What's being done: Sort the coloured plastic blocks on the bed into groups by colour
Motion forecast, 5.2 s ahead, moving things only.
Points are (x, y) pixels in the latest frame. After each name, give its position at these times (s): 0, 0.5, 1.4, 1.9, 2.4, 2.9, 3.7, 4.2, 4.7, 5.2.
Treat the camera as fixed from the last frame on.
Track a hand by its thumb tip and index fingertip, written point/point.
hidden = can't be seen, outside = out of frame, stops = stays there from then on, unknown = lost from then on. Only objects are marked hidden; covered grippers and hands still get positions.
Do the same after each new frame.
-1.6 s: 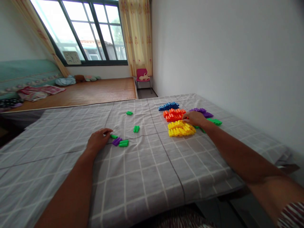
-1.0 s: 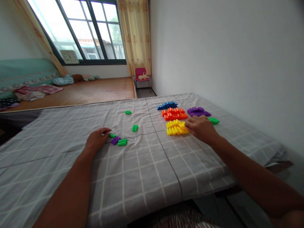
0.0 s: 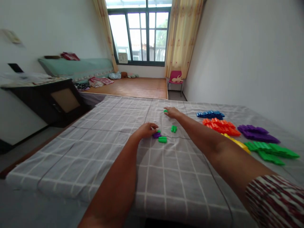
green plastic block: (166, 111) (169, 120) (249, 135) (293, 159) (291, 166) (288, 165) (273, 155) (273, 155) hidden hidden
green plastic block: (162, 139) (165, 139) (167, 125) (238, 137) (273, 167) hidden hidden hidden hidden hidden
left hand: (156, 131)/(158, 129) (163, 143)/(169, 139) (170, 129)/(168, 123) (240, 142)/(239, 134) (268, 164)/(280, 171) (273, 167)/(279, 171) (287, 167)/(289, 163) (161, 117)/(163, 117) (152, 124)/(154, 123) (154, 124)/(155, 123)
right hand: (166, 114)/(164, 110) (172, 119)/(168, 118) (248, 141)/(244, 132) (296, 166)/(290, 156) (303, 174)/(287, 164) (300, 173)/(288, 165) (298, 160)/(291, 156) outside/(296, 149) (251, 138)/(256, 136) (257, 143)/(264, 141)

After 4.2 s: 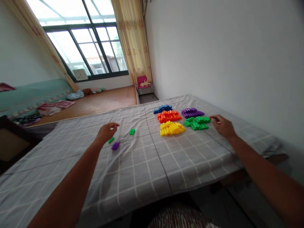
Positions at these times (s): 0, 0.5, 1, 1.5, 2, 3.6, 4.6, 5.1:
green plastic block: (132, 132) (132, 132) (132, 132) (132, 132) (132, 132) (136, 142) (205, 121) (205, 122)
narrow green plastic block: (111, 140) (111, 140) (111, 140) (111, 140) (111, 140) hidden (200, 116) (199, 119)
left hand: (116, 127)/(119, 126) (111, 136)/(114, 134) (112, 136)/(115, 134) (110, 136)/(113, 134) (111, 137)/(114, 135) (113, 143)/(115, 142) (194, 125)/(199, 120) (200, 124)/(200, 119)
right hand: (213, 119)/(210, 117) (188, 119)/(192, 117) (190, 121)/(195, 119) (192, 109)/(193, 109) (185, 116)/(187, 114) (137, 146)/(135, 144) (204, 126)/(200, 121) (205, 124)/(202, 122)

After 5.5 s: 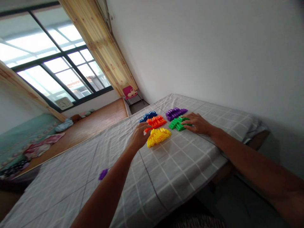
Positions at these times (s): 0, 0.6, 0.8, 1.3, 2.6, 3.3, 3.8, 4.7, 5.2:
purple plastic block: (103, 174) (104, 175) (103, 169) (143, 131) (180, 110) hidden hidden hidden hidden
bunch of yellow blocks: (158, 137) (158, 137) (158, 137) (158, 137) (158, 137) (158, 137) (158, 137) (143, 149) (103, 179)
bunch of orange blocks: (156, 123) (156, 123) (156, 123) (156, 123) (156, 123) (156, 123) (156, 123) (139, 132) (120, 144)
bunch of purple blocks: (176, 113) (176, 113) (176, 113) (176, 113) (176, 113) (176, 113) (176, 113) (158, 125) (138, 144)
left hand: (150, 131)/(153, 128) (105, 181)/(109, 171) (107, 169)/(111, 165) (142, 135)/(144, 127) (133, 144)/(135, 142) (133, 144)/(135, 142) (151, 135)/(153, 131) (152, 145)/(154, 140) (115, 170)/(119, 161)
right hand: (184, 127)/(181, 125) (191, 115)/(186, 118) (172, 121)/(170, 124) (144, 130)/(141, 126) (181, 112)/(179, 107) (186, 99)/(185, 104) (179, 104)/(180, 106) (153, 122)/(156, 121) (124, 143)/(126, 139)

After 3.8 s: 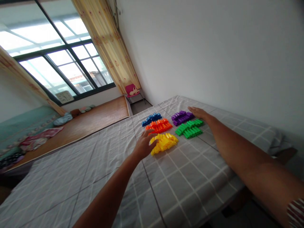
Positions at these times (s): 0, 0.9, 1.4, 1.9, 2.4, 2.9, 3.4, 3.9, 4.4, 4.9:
bunch of yellow blocks: (164, 143) (146, 156) (98, 189) (64, 211) (48, 212) stops
bunch of orange blocks: (159, 127) (141, 135) (121, 147) (98, 171) (94, 166) (94, 166) (94, 166) (82, 173) (76, 173) (76, 173)
bunch of purple blocks: (182, 117) (163, 129) (140, 149) (134, 156) (137, 152) (137, 152) (126, 156) (82, 167) (65, 190) (65, 190)
bunch of green blocks: (190, 129) (190, 129) (190, 129) (190, 129) (190, 129) (190, 129) (149, 145) (102, 163) (89, 167) (89, 167)
left hand: (156, 141)/(158, 136) (156, 152)/(159, 146) (114, 177)/(118, 166) (69, 189)/(69, 178) (127, 157)/(130, 147) (207, 165)/(210, 153) (155, 159)/(159, 152) (97, 177)/(100, 170) (129, 158)/(131, 150) (135, 135)/(133, 131)
right hand: (187, 108)/(187, 109) (158, 125)/(160, 124) (124, 146)/(127, 142) (83, 171)/(85, 167) (162, 113)/(162, 114) (203, 134)/(189, 119) unknown

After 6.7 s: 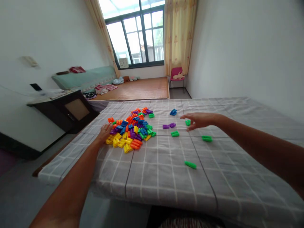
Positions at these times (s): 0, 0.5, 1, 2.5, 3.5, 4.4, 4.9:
bunch of yellow blocks: (123, 138) (125, 136) (125, 136) (124, 141) (124, 145) stops
bunch of blue blocks: (138, 125) (138, 125) (138, 125) (153, 122) hidden hidden hidden
heap of mixed-colour blocks: (134, 129) (134, 127) (134, 127) (143, 131) (147, 133) stops
right hand: (188, 132)/(180, 120) (188, 130)/(183, 123) (174, 135)/(166, 126) (162, 113)/(159, 115) (183, 114)/(183, 112) (180, 116)/(181, 114) (177, 116)/(177, 113)

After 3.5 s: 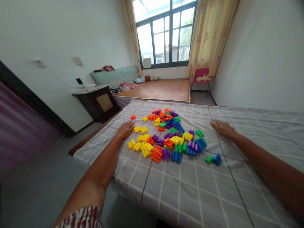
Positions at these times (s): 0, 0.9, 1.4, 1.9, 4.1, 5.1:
bunch of yellow blocks: (142, 144) (142, 144) (142, 144) hidden (163, 141) (164, 141)
heap of mixed-colour blocks: (167, 137) (167, 137) (167, 137) (165, 136) (181, 146) (186, 140)
left hand: (134, 127)/(134, 123) (119, 120)/(119, 121) (118, 119)/(118, 120) unknown
right hand: (210, 123)/(209, 120) (206, 125)/(206, 122) (202, 124)/(202, 120) (193, 129)/(187, 129) (201, 125)/(197, 130) (211, 118)/(205, 121)

